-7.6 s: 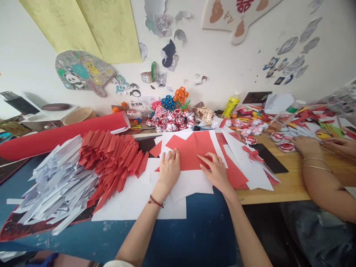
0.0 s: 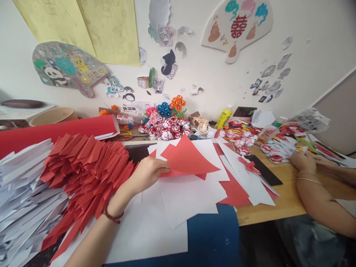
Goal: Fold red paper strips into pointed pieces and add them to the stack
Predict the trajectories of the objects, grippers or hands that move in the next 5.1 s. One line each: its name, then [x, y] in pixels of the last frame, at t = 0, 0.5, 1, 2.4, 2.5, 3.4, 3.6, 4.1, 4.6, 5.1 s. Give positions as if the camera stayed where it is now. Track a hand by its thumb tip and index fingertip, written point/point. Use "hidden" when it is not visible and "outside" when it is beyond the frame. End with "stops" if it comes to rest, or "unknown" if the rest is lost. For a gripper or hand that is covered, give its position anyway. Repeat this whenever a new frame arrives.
red paper sheet: [188, 159] [182, 162] [180, 164] stops
left hand: [167, 166]/[171, 172] [166, 171]/[166, 178] [158, 158]/[160, 153] [182, 187]/[182, 170] [183, 187]/[183, 170] [179, 180]/[181, 166] [179, 180]/[181, 166] [178, 181]/[181, 170] stops

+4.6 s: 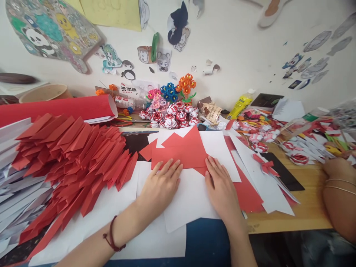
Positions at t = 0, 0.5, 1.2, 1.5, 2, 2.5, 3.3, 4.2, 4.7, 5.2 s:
red paper sheet: [180, 158] [181, 158] [181, 157] [181, 158] [178, 159] [178, 160] [190, 155] [180, 155] [178, 157] [180, 158]
left hand: [178, 178]/[184, 166] [178, 178]/[184, 166] [176, 181]/[184, 168] [175, 180]/[183, 167] [152, 184]/[159, 170] [146, 195]/[152, 185] [181, 171]/[174, 175] [164, 166]/[160, 171] [164, 164]/[162, 170] [164, 163]/[161, 171]
right hand: [207, 173]/[205, 157] [195, 179]/[188, 166] [193, 179]/[187, 165] [201, 176]/[198, 165] [201, 176]/[198, 167] [199, 177]/[198, 167] [201, 179]/[194, 167] [177, 169]/[189, 176] [179, 169]/[190, 173] [197, 167]/[211, 173]

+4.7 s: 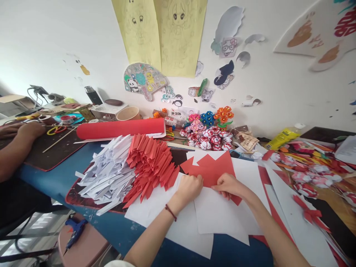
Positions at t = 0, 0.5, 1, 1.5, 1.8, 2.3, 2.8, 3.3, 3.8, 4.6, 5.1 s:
folded red paper strip: hidden hidden hidden hidden hidden [141, 196] [142, 193] [143, 196] [144, 201] [165, 184] [168, 181]
left hand: [201, 180]/[197, 184] [200, 179]/[196, 184] [200, 180]/[196, 184] [199, 185]/[197, 188] [180, 201]/[181, 203] [140, 205]/[137, 203] [138, 206]/[139, 203] [137, 213]/[139, 210] [137, 216]/[138, 216] [166, 184]/[166, 190] [167, 189]/[166, 200]
right hand: [211, 187]/[221, 193] [227, 190]/[240, 199] [238, 194]/[252, 203] [240, 187]/[252, 201] [218, 185]/[225, 199] [215, 187]/[218, 199] [214, 187]/[218, 199] [214, 188]/[219, 200] [213, 189]/[219, 200] stops

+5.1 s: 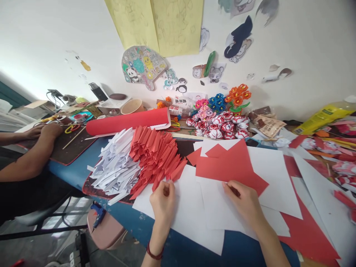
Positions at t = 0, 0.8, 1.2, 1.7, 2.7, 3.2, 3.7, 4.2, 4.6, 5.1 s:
folded red paper strip: [140, 191] [139, 191] [137, 204] [173, 168] hidden hidden hidden hidden hidden hidden
folded red paper strip: hidden hidden hidden hidden hidden [154, 184] [143, 197] [167, 174] hidden hidden
left hand: [171, 182]/[171, 193] [132, 201]/[131, 197] [122, 218]/[121, 213] [163, 178]/[169, 173] [145, 198]/[139, 193] [153, 192]/[151, 192] [139, 210]/[136, 213] [166, 173]/[163, 186] [137, 191]/[133, 188] [135, 191]/[134, 188]
right hand: [225, 185]/[234, 196] [224, 185]/[232, 197] [225, 186]/[231, 197] [226, 186]/[232, 197] [182, 186]/[183, 179] [182, 182]/[182, 175] [185, 182]/[182, 171] stops

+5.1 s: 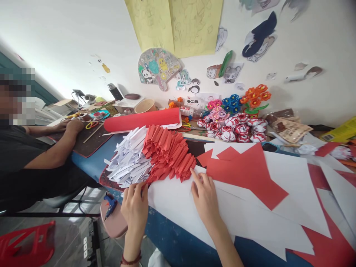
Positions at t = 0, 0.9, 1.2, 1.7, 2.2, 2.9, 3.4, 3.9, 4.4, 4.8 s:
folded red paper strip: [148, 182] [177, 167] hidden hidden hidden hidden hidden hidden hidden hidden
folded red paper strip: hidden hidden hidden [146, 183] [145, 186] [143, 187] [177, 160] [183, 165] hidden hidden
left hand: [146, 186]/[145, 183] [178, 168]/[175, 171] [156, 183]/[154, 184] [144, 187]/[142, 184] [139, 192]/[138, 190] [133, 199]/[131, 199] [175, 168]/[177, 168] [177, 178]/[183, 173] [166, 183]/[166, 181] [154, 183]/[153, 180]

